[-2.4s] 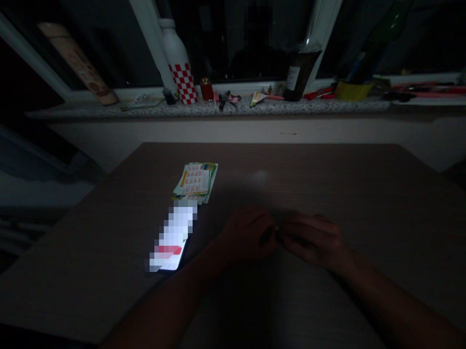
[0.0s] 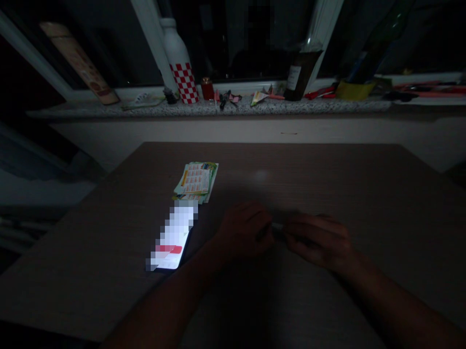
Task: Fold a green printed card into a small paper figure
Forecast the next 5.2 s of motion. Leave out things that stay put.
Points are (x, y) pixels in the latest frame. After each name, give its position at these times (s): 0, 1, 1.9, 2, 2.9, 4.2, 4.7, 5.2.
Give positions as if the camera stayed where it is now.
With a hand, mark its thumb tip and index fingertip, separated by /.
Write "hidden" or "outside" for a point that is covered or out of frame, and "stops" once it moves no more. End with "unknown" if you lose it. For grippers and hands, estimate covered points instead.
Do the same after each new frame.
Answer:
folded green printed card: (277, 227) (272, 228) (268, 230) (267, 230) (269, 230) (269, 228) (266, 227) (265, 228)
left hand: (268, 228)/(268, 228) (259, 221)/(262, 220) (264, 241)/(266, 232) (264, 241)/(266, 233) (262, 226)/(262, 227) (261, 228)/(260, 227) (264, 229)/(254, 227) (263, 229)/(251, 228)
right hand: (287, 235)/(287, 233) (284, 222)/(274, 212) (275, 242)/(268, 233) (275, 242)/(268, 234) (271, 229)/(265, 224) (268, 231)/(266, 222) stops

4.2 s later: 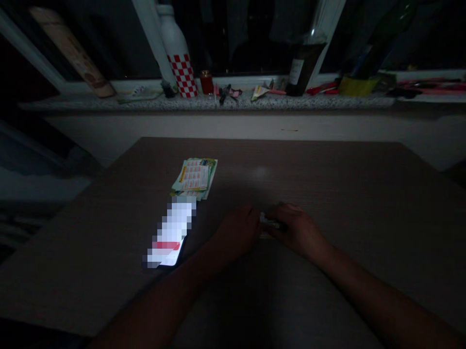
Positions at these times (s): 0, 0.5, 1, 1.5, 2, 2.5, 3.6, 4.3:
left hand: (260, 225)/(259, 224) (262, 226)/(252, 224) (261, 226)/(249, 225) (243, 226)/(237, 228) (253, 227)/(251, 227) (252, 226)/(251, 226) (263, 229)/(258, 223) (271, 224)/(266, 227)
right hand: (266, 228)/(264, 220) (266, 229)/(263, 219) (266, 228)/(263, 219) (267, 228)/(264, 219) (265, 227)/(262, 218) (273, 227)/(266, 219) (269, 230)/(260, 212) (274, 225)/(276, 208)

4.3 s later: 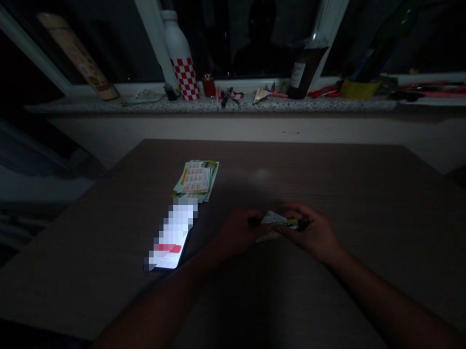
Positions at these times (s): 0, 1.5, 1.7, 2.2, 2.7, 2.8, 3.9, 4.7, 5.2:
folded green printed card: (274, 223) (272, 226) (275, 226) (278, 220) (279, 220) (278, 221) (273, 221) (269, 226) (270, 235)
left hand: (273, 228)/(268, 230) (273, 235)/(270, 234) (275, 237)/(270, 236) (272, 228)/(271, 219) (274, 231)/(271, 232) (274, 233)/(271, 235) (275, 229)/(274, 230) (275, 228)/(274, 231) (278, 236)/(276, 240)
right hand: (277, 228)/(278, 211) (287, 232)/(287, 205) (278, 234)/(280, 215) (285, 225)/(293, 212) (279, 228)/(283, 208) (279, 228)/(283, 208) (284, 227)/(289, 206) (287, 229)/(280, 221) (286, 233)/(293, 248)

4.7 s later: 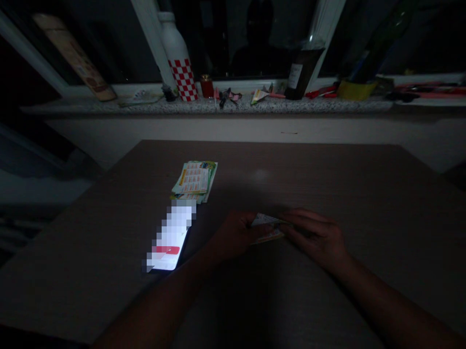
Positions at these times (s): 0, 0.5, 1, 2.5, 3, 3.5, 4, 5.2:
folded green printed card: (267, 227) (269, 235) (269, 236) (269, 238) (274, 223) (284, 223) stops
left hand: (273, 229)/(272, 232) (276, 237)/(274, 241) (275, 239)/(274, 242) (276, 239)/(275, 242) (268, 224)/(265, 225) (268, 222)/(264, 217) (265, 217)/(267, 216) (271, 222)/(271, 228)
right hand: (285, 229)/(278, 222) (284, 233)/(291, 248) (284, 233)/(301, 258) (284, 231)/(290, 243) (285, 229)/(282, 227) (284, 224)/(280, 224) (286, 221)/(282, 220) (283, 224)/(279, 224)

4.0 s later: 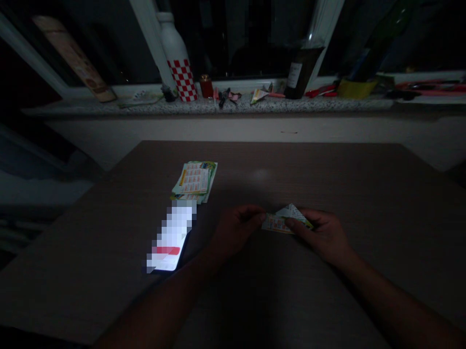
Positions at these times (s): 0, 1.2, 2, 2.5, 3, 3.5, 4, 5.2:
folded green printed card: (286, 220) (284, 223) (284, 223) (285, 222) (285, 221) (284, 224) (284, 228) (302, 235)
left hand: (265, 217)/(267, 216) (271, 222)/(271, 228) (271, 221)/(267, 229) (270, 220)/(268, 229) (262, 213)/(266, 224) (262, 222)/(262, 224) (265, 234)/(265, 232) (260, 235)/(262, 234)
right hand: (287, 221)/(282, 220) (283, 224)/(279, 224) (283, 224)/(278, 223) (284, 223)/(278, 223) (284, 223)/(279, 221) (283, 225)/(279, 225) (283, 232)/(279, 224) (298, 237)/(296, 240)

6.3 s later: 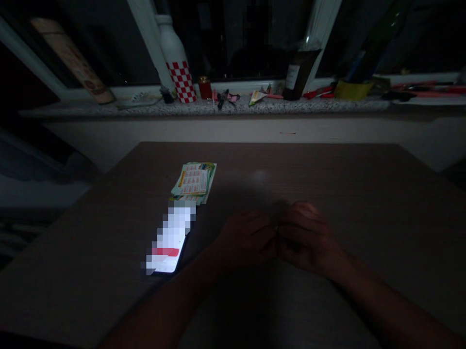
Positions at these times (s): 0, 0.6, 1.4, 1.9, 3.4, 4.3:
left hand: (275, 240)/(271, 241) (261, 232)/(262, 232) (269, 227)/(269, 224) (267, 223)/(271, 221) (258, 227)/(259, 228) (278, 244)/(277, 245)
right hand: (280, 239)/(279, 239) (295, 231)/(294, 225) (294, 230)/(292, 223) (299, 229)/(297, 228) (293, 237)/(290, 238) (284, 244)/(286, 246)

